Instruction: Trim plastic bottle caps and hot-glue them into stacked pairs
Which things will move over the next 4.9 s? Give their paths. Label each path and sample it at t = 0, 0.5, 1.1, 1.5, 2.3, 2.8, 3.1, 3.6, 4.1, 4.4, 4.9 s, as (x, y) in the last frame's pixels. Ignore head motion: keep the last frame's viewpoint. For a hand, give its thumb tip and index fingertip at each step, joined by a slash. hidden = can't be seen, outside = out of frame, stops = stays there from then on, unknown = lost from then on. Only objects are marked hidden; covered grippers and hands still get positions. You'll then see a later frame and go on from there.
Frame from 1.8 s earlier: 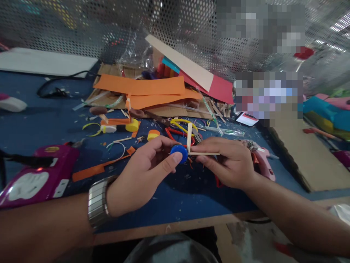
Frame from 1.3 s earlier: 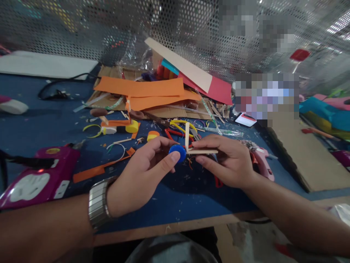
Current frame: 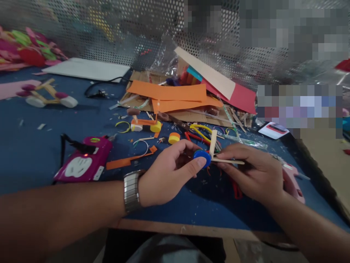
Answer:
left hand: (214, 159)/(203, 156) (217, 163)/(202, 156) (212, 156)/(201, 153) (210, 153)/(202, 153) (209, 159)/(204, 157) (208, 155)/(203, 154) (206, 153)/(202, 153) (215, 158)/(204, 156) (215, 158)/(203, 156) (206, 151)/(202, 153) (212, 159)/(203, 157)
right hand: (217, 162)/(216, 160) (218, 162)/(213, 161) (215, 161)/(213, 159) (225, 160)/(215, 156) (214, 166)/(216, 164) (216, 162)/(214, 160) (217, 161)/(213, 159) (215, 165)/(215, 163) (218, 162)/(212, 161) (220, 164)/(211, 159) (217, 165)/(216, 165)

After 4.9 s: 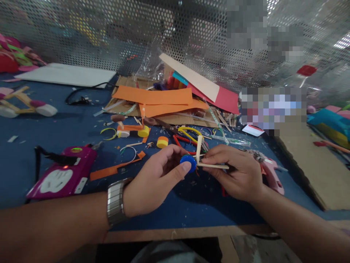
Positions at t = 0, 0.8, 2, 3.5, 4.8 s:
wooden stick frame with blue and green bottle-cap wheel: (197, 161) (195, 161) (182, 169) (188, 190) (186, 177)
left hand: (197, 161)/(190, 160) (195, 161)/(191, 158) (188, 174)/(185, 168) (199, 199)/(196, 194) (187, 180)/(188, 176)
right hand: (203, 166)/(202, 166) (204, 164)/(199, 163) (209, 165)/(197, 158) (211, 144)/(202, 145) unknown

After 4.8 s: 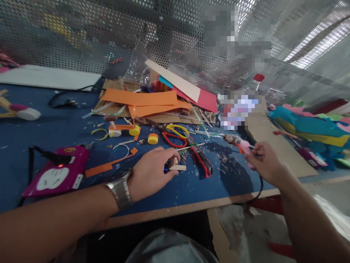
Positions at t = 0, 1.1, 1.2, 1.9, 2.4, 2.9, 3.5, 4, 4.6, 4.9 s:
yellow and orange stacked bottle-cap pair: (153, 139) (164, 145) (165, 146) (168, 150) (169, 145) (167, 139) (169, 140) (174, 146) (182, 154) (183, 155)
pink hot glue gun: hidden (213, 125) (216, 124) (209, 123) (211, 133) (209, 135) (215, 138) (215, 139) (212, 140) (213, 141)
left hand: (176, 170)/(177, 166) (162, 148)/(170, 134) (163, 147)/(171, 136) (169, 151)/(174, 148) (168, 142)/(172, 140) (171, 143)/(168, 137) (172, 144)/(169, 137) (175, 150)/(174, 142) (183, 158)/(179, 152) (184, 160)/(181, 152)

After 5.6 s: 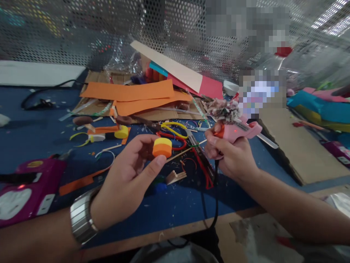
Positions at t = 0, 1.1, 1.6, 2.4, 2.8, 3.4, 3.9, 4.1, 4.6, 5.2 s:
yellow and orange stacked bottle-cap pair: (162, 148) (165, 145) (179, 155) (174, 150) (168, 147) (170, 150) (175, 154) (178, 156) (177, 155) (173, 151)
pink hot glue gun: (232, 126) (230, 128) (214, 139) (230, 127) (244, 120) (244, 120) (236, 134) (227, 145) (230, 142) (240, 125)
left hand: (169, 153)/(162, 145) (167, 150)/(163, 140) (177, 159)/(175, 148) (176, 157)/(168, 146) (171, 153)/(163, 143) (171, 155)/(165, 146) (174, 159)/(169, 150) (178, 162)/(171, 152) (178, 161)/(170, 152) (175, 157)/(167, 148)
right hand: (206, 139)/(216, 132) (203, 139)/(212, 138) (182, 168)/(189, 153) (202, 140)/(212, 134) (214, 127)/(227, 123) (214, 124)/(222, 123) (198, 150)/(210, 139) (190, 161)/(194, 156) (198, 158)/(206, 156) (207, 134)/(219, 130)

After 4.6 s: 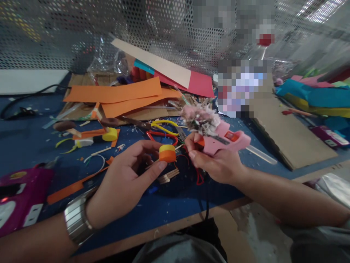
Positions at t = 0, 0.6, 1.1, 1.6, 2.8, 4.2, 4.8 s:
yellow and orange stacked bottle-cap pair: (167, 153) (162, 150) (167, 153) (170, 158) (161, 151) (154, 144) (154, 145)
pink hot glue gun: (217, 135) (226, 118) (204, 136) (201, 137) (222, 111) (207, 137) (207, 138)
left hand: (168, 158)/(161, 150) (164, 155)/(157, 147) (166, 158)/(161, 148) (168, 163)/(166, 154) (161, 157)/(155, 147) (154, 150)/(149, 141) (154, 149)/(151, 141)
right hand: (187, 154)/(195, 152) (194, 129)/(206, 124) (175, 162)/(185, 150) (173, 170)/(186, 150) (193, 125)/(206, 117) (188, 153)/(178, 141) (188, 153)/(183, 145)

